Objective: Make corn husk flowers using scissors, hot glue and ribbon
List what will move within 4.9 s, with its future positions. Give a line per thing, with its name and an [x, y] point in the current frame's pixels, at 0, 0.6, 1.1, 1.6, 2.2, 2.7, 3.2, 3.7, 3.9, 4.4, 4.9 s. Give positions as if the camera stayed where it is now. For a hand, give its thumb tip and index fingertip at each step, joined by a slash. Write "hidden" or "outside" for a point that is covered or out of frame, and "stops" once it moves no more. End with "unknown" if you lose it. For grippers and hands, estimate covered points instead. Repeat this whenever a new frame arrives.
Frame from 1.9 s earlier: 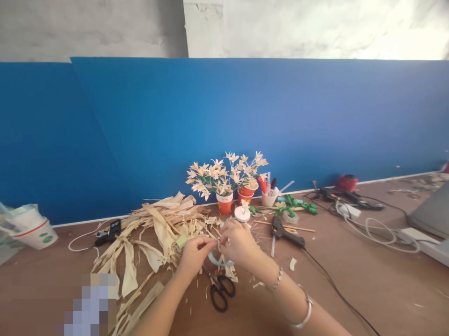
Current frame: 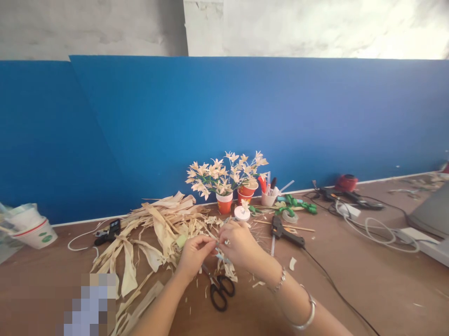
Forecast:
left hand: [216, 242]/[216, 246] [216, 240]/[217, 245] [215, 241]/[215, 247] [215, 240]/[215, 247] [215, 241]/[214, 249] [211, 242]/[213, 245] [213, 239]/[211, 245] [218, 250]/[216, 256] [220, 250]/[218, 256] [219, 247]/[219, 249] [219, 244]/[218, 244]
right hand: [221, 244]/[221, 248] [223, 244]/[221, 250] [224, 246]/[221, 253] [221, 244]/[219, 246] [219, 247]/[217, 250] [218, 242]/[217, 246] [216, 241]/[215, 245] [213, 248]/[214, 247] [213, 245]/[217, 249] [216, 234]/[219, 239] [219, 239]/[219, 242]

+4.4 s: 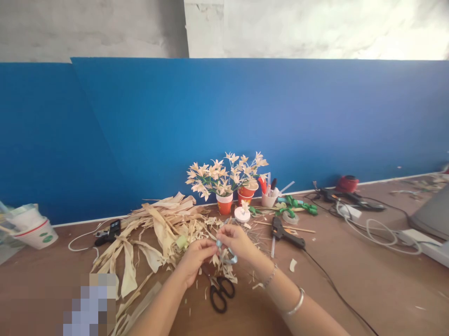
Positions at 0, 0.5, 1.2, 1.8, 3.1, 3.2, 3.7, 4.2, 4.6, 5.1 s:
black hot glue gun: [283, 232] [283, 232] [278, 223] [273, 224] [236, 249] [236, 249] [235, 250] [236, 247] [236, 249] [237, 251]
left hand: [219, 248]/[219, 250] [218, 245]/[217, 245] [215, 242]/[214, 241] [214, 242]/[214, 242] [216, 245]/[215, 244] [216, 245]/[215, 244] [216, 245]/[215, 244] [216, 246]/[215, 244] [216, 245]/[215, 243] [219, 248]/[218, 248]
right hand: [216, 235]/[219, 240] [219, 240]/[219, 243] [280, 227]/[277, 224] [266, 226]/[264, 224] [236, 252]/[236, 254] stops

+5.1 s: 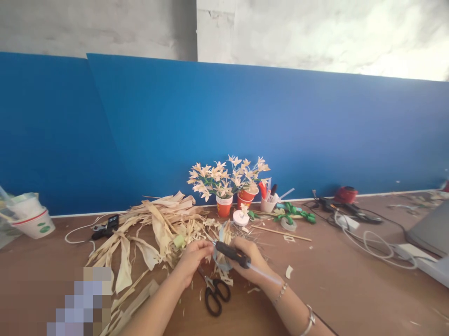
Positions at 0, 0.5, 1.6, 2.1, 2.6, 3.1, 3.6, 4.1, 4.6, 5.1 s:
black hot glue gun: [234, 254] [269, 224] [282, 238] stops
light blue ribbon: [220, 259] [222, 251] [223, 254] [222, 254] [223, 257] [221, 254] [221, 252] stops
thin corn husk flower stem: [211, 241] [212, 239] [218, 245] stops
right hand: [234, 255]/[235, 256] [260, 237]/[257, 233] [221, 247]/[224, 249] [219, 247]/[221, 250] stops

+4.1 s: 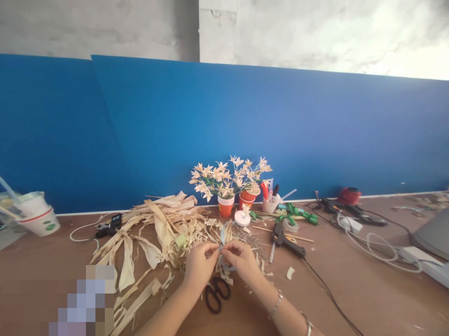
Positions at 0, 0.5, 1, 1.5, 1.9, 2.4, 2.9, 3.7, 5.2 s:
black-handled scissors: [215, 290] [215, 290] [215, 290] [215, 290] [215, 290] [215, 290] [215, 290] [215, 290] [234, 272]
light blue ribbon: [223, 251] [223, 249] [223, 249] [223, 250] [223, 251] [223, 251] [223, 251] [225, 254] [220, 243]
thin corn husk flower stem: [220, 246] [220, 247] [220, 247] [219, 247] [219, 247] [219, 247] [220, 247] [222, 250] [206, 232]
left hand: [216, 251]/[219, 248] [216, 251]/[220, 251] [217, 252]/[219, 251] [217, 251]/[219, 251] [217, 252]/[219, 252] [217, 253]/[221, 250] [219, 253]/[220, 251] [225, 258]/[224, 255] [208, 234]/[207, 235]
right hand: [220, 250]/[222, 253] [220, 249]/[221, 253] [220, 249]/[222, 253] [220, 249]/[222, 252] [220, 250]/[223, 253] [220, 252]/[223, 253] [222, 247]/[223, 252] [224, 243]/[227, 250] [240, 282]/[234, 273]

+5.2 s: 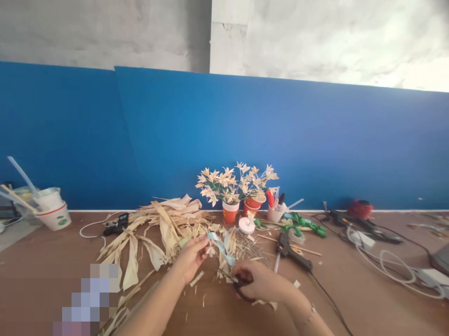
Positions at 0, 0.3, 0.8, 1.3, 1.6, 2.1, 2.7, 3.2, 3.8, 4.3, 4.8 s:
black-handled scissors: [237, 281] [236, 269] [234, 264] [232, 266] [227, 266] [225, 263] [223, 261] [223, 260] [225, 261] [225, 260] [229, 267]
light blue ribbon: [223, 249] [223, 254] [222, 258] [220, 260] [219, 259] [219, 254] [219, 255] [219, 255] [220, 256] [220, 256] [221, 261]
thin corn husk flower stem: [209, 237] [208, 235] [208, 236] [208, 238] [210, 239] [212, 240] [213, 243] [212, 244] [213, 246] [214, 247] [204, 240]
left hand: [211, 240]/[210, 240] [208, 238]/[208, 237] [209, 240]/[208, 239] [210, 240]/[208, 240] [212, 242]/[210, 243] [214, 244]/[213, 242] [215, 246]/[213, 245] [215, 245]/[213, 245] [217, 247]/[215, 249] [217, 249]/[215, 250] [206, 239]/[204, 241]
right hand: [242, 292]/[236, 283] [239, 283]/[236, 273] [236, 272]/[233, 267] [234, 274]/[232, 268] [225, 272]/[224, 264] [222, 269]/[222, 262] [220, 268]/[221, 262] [220, 267]/[222, 261] [221, 266]/[222, 262] [222, 267]/[223, 263] [234, 275]/[232, 266]

